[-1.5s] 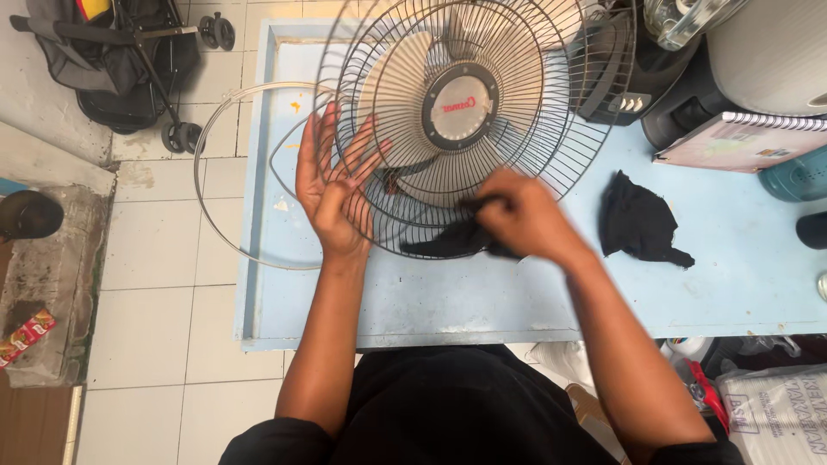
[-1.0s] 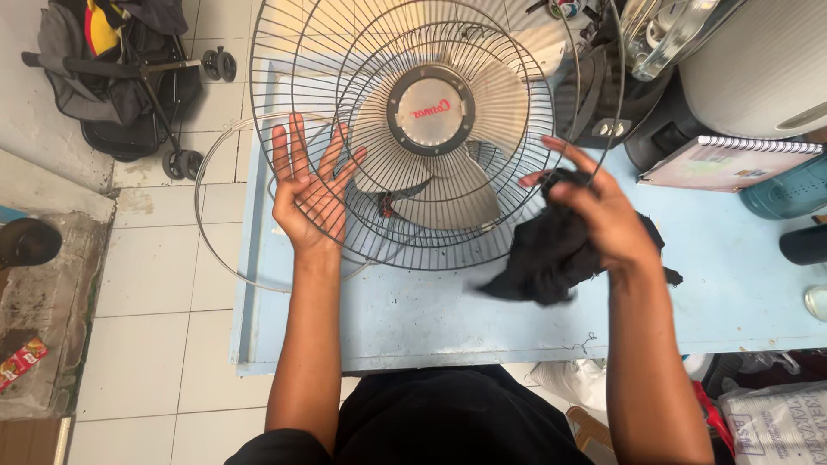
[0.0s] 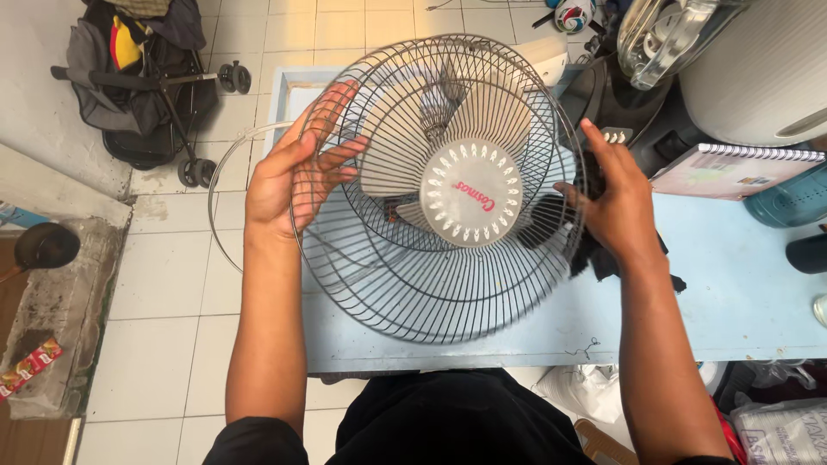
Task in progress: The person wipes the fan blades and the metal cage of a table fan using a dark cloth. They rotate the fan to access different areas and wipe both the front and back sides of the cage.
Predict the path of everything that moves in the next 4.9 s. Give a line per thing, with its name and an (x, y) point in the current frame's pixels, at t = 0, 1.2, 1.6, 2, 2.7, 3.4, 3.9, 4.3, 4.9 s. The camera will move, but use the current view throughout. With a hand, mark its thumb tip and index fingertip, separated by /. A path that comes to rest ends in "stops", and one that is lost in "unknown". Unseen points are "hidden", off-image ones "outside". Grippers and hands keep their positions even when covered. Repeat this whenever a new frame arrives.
round wire fan grille with logo hub: (446, 191) (451, 168) (450, 162) (459, 161) (458, 165) (449, 165) (462, 150) (447, 180) (482, 133)
large black cloth: (562, 226) (515, 151) (479, 167) (482, 147) (497, 186) (477, 229) (570, 183) (579, 177) (537, 164)
left hand: (309, 130)/(333, 84) (360, 173)/(370, 132) (368, 184)/(373, 144) (383, 190)/(391, 151) (382, 185)/(392, 146) (367, 194)/(379, 156) (337, 237)/(344, 189) (311, 252)/(389, 222) (398, 207)/(425, 161)
right hand: (566, 188)/(592, 124) (503, 150)/(515, 134) (474, 176)/(480, 155) (460, 166)/(469, 144) (490, 213)/(480, 191) (462, 155)/(446, 132) (589, 107)/(592, 71) (564, 102)/(560, 69) (495, 189)/(499, 169)

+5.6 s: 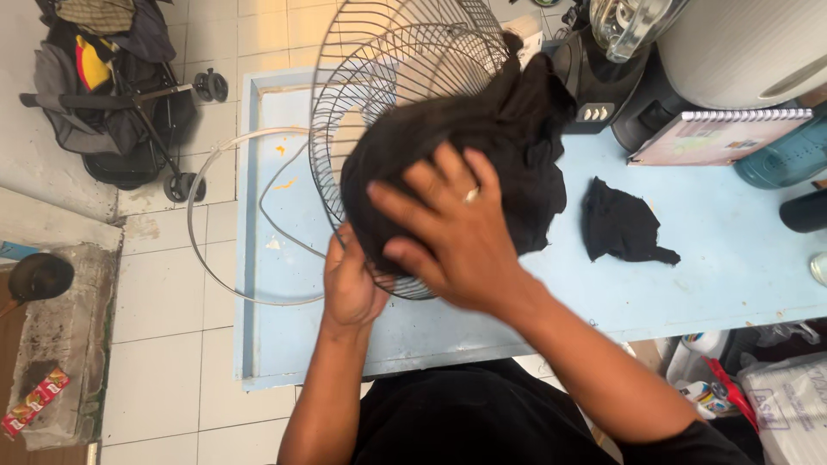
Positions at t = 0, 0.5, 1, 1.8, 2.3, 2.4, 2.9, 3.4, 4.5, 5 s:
round wire fan grille with logo hub: (413, 129) (378, 146) (419, 146) (409, 202) (424, 193) (425, 189) (398, 149) (414, 162) (440, 182) (425, 179)
large black cloth: (465, 155) (593, 139) (489, 141) (522, 143) (508, 118) (501, 136) (403, 158) (404, 168) (527, 122) (461, 135)
left hand: (355, 227)/(380, 198) (290, 241)/(303, 182) (338, 276)/(348, 214) (312, 336)/(354, 283) (342, 267)/(386, 193) (351, 277)/(385, 191) (336, 290)/(330, 209) (332, 269)/(315, 192) (379, 255)/(393, 208) (366, 258)/(369, 214)
right hand: (400, 253)/(391, 201) (686, 86)/(645, 64) (482, 122)/(492, 46) (532, 67)/(502, 76) (525, 8)/(517, 44) (510, 45)/(513, 21) (380, 221)/(381, 134) (377, 190)/(371, 111) (545, 64)/(536, 74) (425, 145)/(429, 89)

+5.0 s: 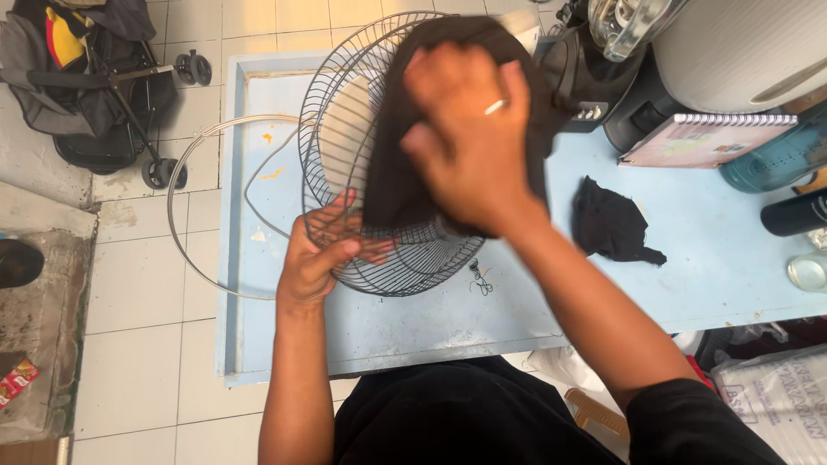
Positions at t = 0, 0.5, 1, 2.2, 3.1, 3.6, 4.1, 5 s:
round wire fan grille with logo hub: (413, 168) (408, 160) (432, 188) (421, 170) (426, 200) (428, 195) (424, 183) (432, 186)
large black cloth: (452, 123) (437, 148) (569, 106) (518, 142) (515, 126) (476, 155) (439, 157) (507, 170)
left hand: (352, 249)/(354, 204) (338, 248)/(337, 202) (307, 293)/(354, 234) (345, 232)/(361, 190) (290, 254)/(333, 226) (355, 161)/(351, 145) (338, 131)/(351, 145) (323, 159)/(331, 147)
right hand: (415, 132)/(420, 72) (372, 176)/(391, 99) (562, 98)/(545, 89) (522, 109)/(537, 54) (525, 79)/(515, 101) (479, 128)/(485, 104) (360, 183)/(359, 136) (535, 119)/(523, 132)

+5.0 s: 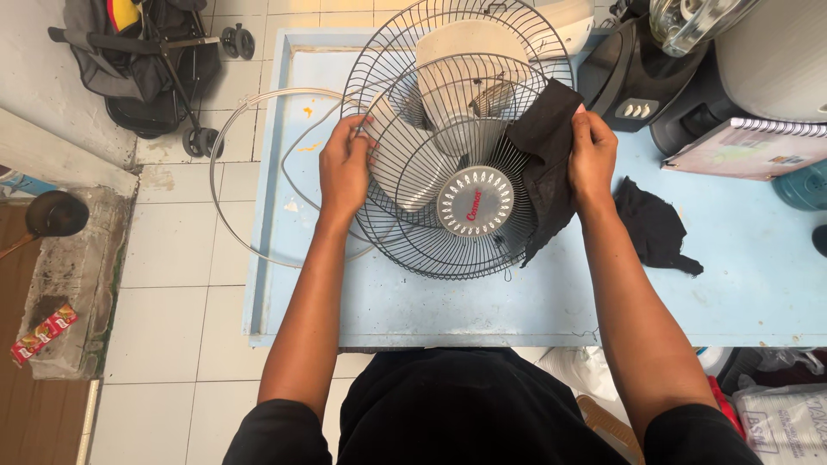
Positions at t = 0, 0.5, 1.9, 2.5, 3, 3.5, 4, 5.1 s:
round wire fan grille with logo hub: (468, 171) (462, 161) (464, 150) (468, 170) (466, 161) (449, 168) (439, 162) (449, 157)
large black cloth: (545, 161) (531, 156) (535, 185) (551, 173) (515, 139) (505, 146) (483, 196) (493, 223)
left hand: (365, 133)/(372, 122) (416, 119)/(372, 120) (346, 127)/(355, 157) (430, 100)/(386, 114) (388, 79)/(375, 121) (353, 98)/(353, 140) (328, 110)/(336, 149) (334, 113)/(350, 148)
right hand: (580, 111)/(566, 125) (527, 140)/(574, 86) (586, 121)/(572, 125) (576, 82)/(565, 107) (425, 149)/(424, 107) (530, 71)/(525, 49) (482, 183)/(519, 145) (488, 223)/(528, 183)

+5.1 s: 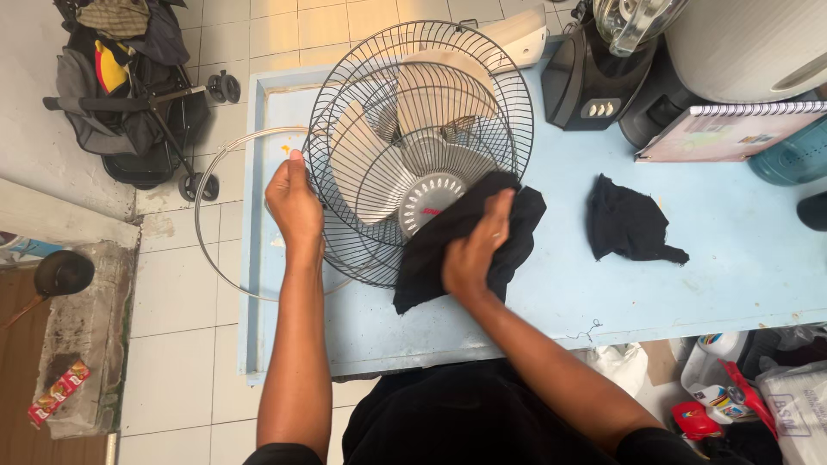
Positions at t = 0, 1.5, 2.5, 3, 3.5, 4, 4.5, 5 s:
round wire fan grille with logo hub: (411, 181) (413, 175) (412, 169) (421, 142) (426, 121) (490, 190) (475, 198) (387, 148)
large black cloth: (463, 239) (465, 187) (469, 226) (495, 228) (503, 194) (534, 210) (547, 209) (560, 175)
left hand: (292, 154)/(313, 184) (296, 157)/(312, 185) (292, 150)/(304, 186) (259, 144)/(285, 182) (271, 156)/(309, 178) (335, 224)/(354, 230) (363, 213)/(319, 165) (305, 220)/(286, 147)
right hand: (459, 239)/(490, 197) (491, 123)/(500, 93) (500, 197)/(512, 165) (545, 231)/(533, 183) (584, 174)/(526, 135) (675, 159)/(591, 148) (636, 198)/(587, 159) (631, 162)/(602, 138)

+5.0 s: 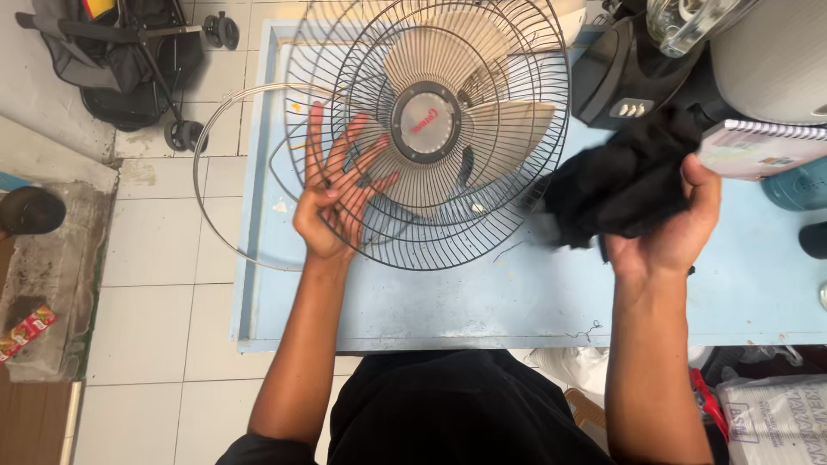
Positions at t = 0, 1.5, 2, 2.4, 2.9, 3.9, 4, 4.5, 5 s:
round wire fan grille with logo hub: (426, 124) (469, 145) (460, 151) (424, 125) (428, 130) (492, 162) (495, 161) (476, 155) (492, 152)
large black cloth: (620, 178) (478, 166) (479, 203) (512, 223) (553, 276) stops
small black cloth: (647, 228) (647, 228) (647, 228) (647, 228) (647, 228) (440, 120) (463, 92) (469, 143) (433, 139)
left hand: (331, 192)/(315, 107) (377, 195)/(360, 110) (344, 204)/(342, 125) (316, 183)/(279, 99) (323, 181)/(290, 101) (387, 204)/(386, 128) (393, 203)/(389, 127) (373, 198)/(367, 120) (396, 198)/(388, 120)
right hand: (689, 174)/(660, 144) (440, 179)/(458, 143) (400, 244)/(385, 221) (506, 252)/(497, 244) (565, 206)/(567, 204) (405, 170)/(415, 137) (416, 144)/(431, 115) (501, 137)/(480, 129) (432, 151)/(420, 115)

